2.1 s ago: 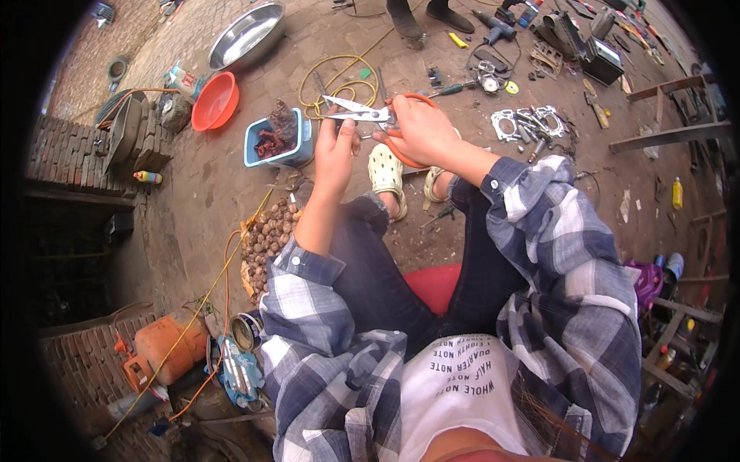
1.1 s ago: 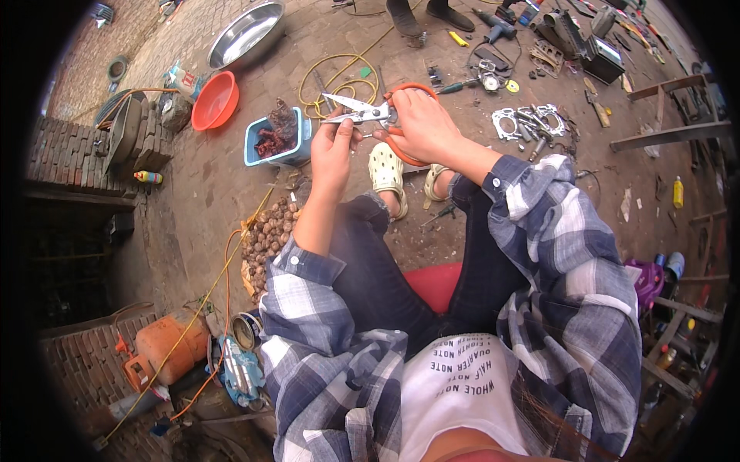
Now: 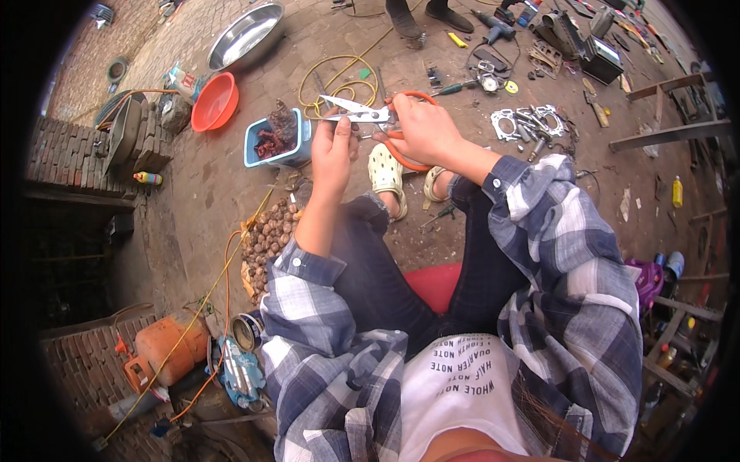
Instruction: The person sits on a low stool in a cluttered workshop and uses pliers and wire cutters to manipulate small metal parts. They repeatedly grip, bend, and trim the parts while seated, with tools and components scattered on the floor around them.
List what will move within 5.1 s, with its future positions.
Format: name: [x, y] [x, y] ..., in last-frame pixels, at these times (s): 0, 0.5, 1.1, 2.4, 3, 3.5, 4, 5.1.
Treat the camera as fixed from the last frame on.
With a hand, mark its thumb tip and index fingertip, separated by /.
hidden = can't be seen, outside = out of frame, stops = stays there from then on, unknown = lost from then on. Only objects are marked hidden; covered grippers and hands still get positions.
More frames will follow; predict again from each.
small piece of wire: [343, 115] [344, 115] [346, 116] [357, 116] [356, 114] [358, 120] [358, 124] [353, 119]
left hand: [344, 118]/[346, 107] [345, 116]/[344, 104] [348, 116]/[340, 104] [362, 119]/[355, 111] [359, 115]/[354, 109] [363, 121]/[355, 112] [363, 124]/[354, 117] [356, 119]/[356, 115]

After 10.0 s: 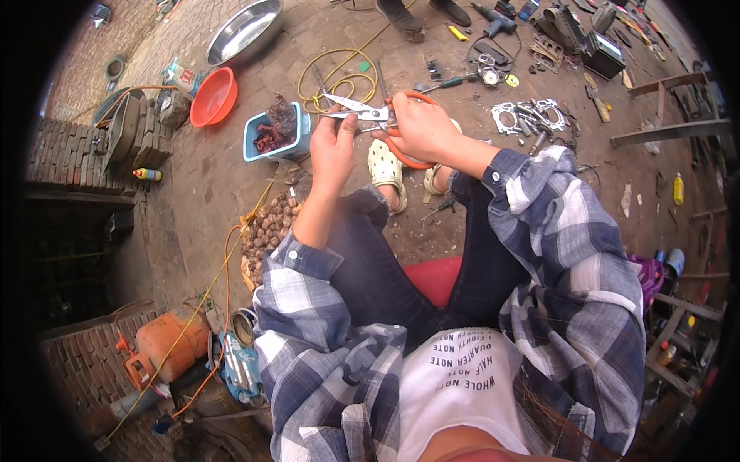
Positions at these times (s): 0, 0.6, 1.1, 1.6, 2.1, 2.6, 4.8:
orange-handled scissors: [382, 114] [382, 108] [386, 95] [385, 91] [390, 88] [394, 81] [385, 95]
small piece of wire: [349, 113] [345, 102] [355, 106] [365, 105] stops
left hand: [352, 113]/[344, 107] [344, 105]/[350, 99] [356, 110]/[355, 101] [365, 114]/[362, 102] [369, 116]/[366, 102] [370, 115]/[365, 103] [363, 110]/[375, 119]
right hand: [377, 135]/[397, 105] [370, 125]/[396, 113] [368, 108]/[394, 114] [367, 100]/[383, 113] [369, 105]/[381, 111] [372, 109]/[379, 108] [369, 114]/[382, 96]

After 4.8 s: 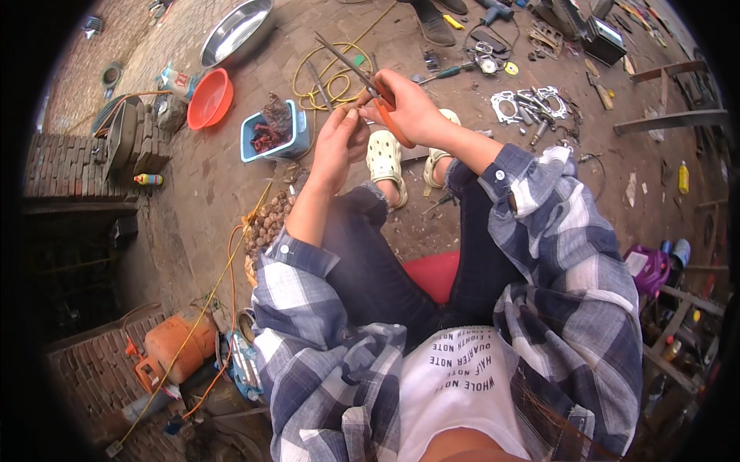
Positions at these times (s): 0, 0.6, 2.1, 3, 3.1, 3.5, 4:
orange-handled scissors: [375, 92] [379, 84] [367, 96] [370, 94] [369, 94] [370, 89] [400, 69]
left hand: [352, 109]/[365, 117] [358, 113]/[369, 110] [353, 110]/[361, 102] [355, 110]/[362, 101] [356, 108]/[361, 101] [351, 109]/[369, 108] [384, 144]/[381, 113]
right hand: [359, 112]/[372, 94] [363, 106]/[374, 93] [362, 110]/[374, 92] [364, 110]/[374, 91] [363, 111]/[374, 91] [366, 108]/[375, 91] [380, 95]/[389, 97]

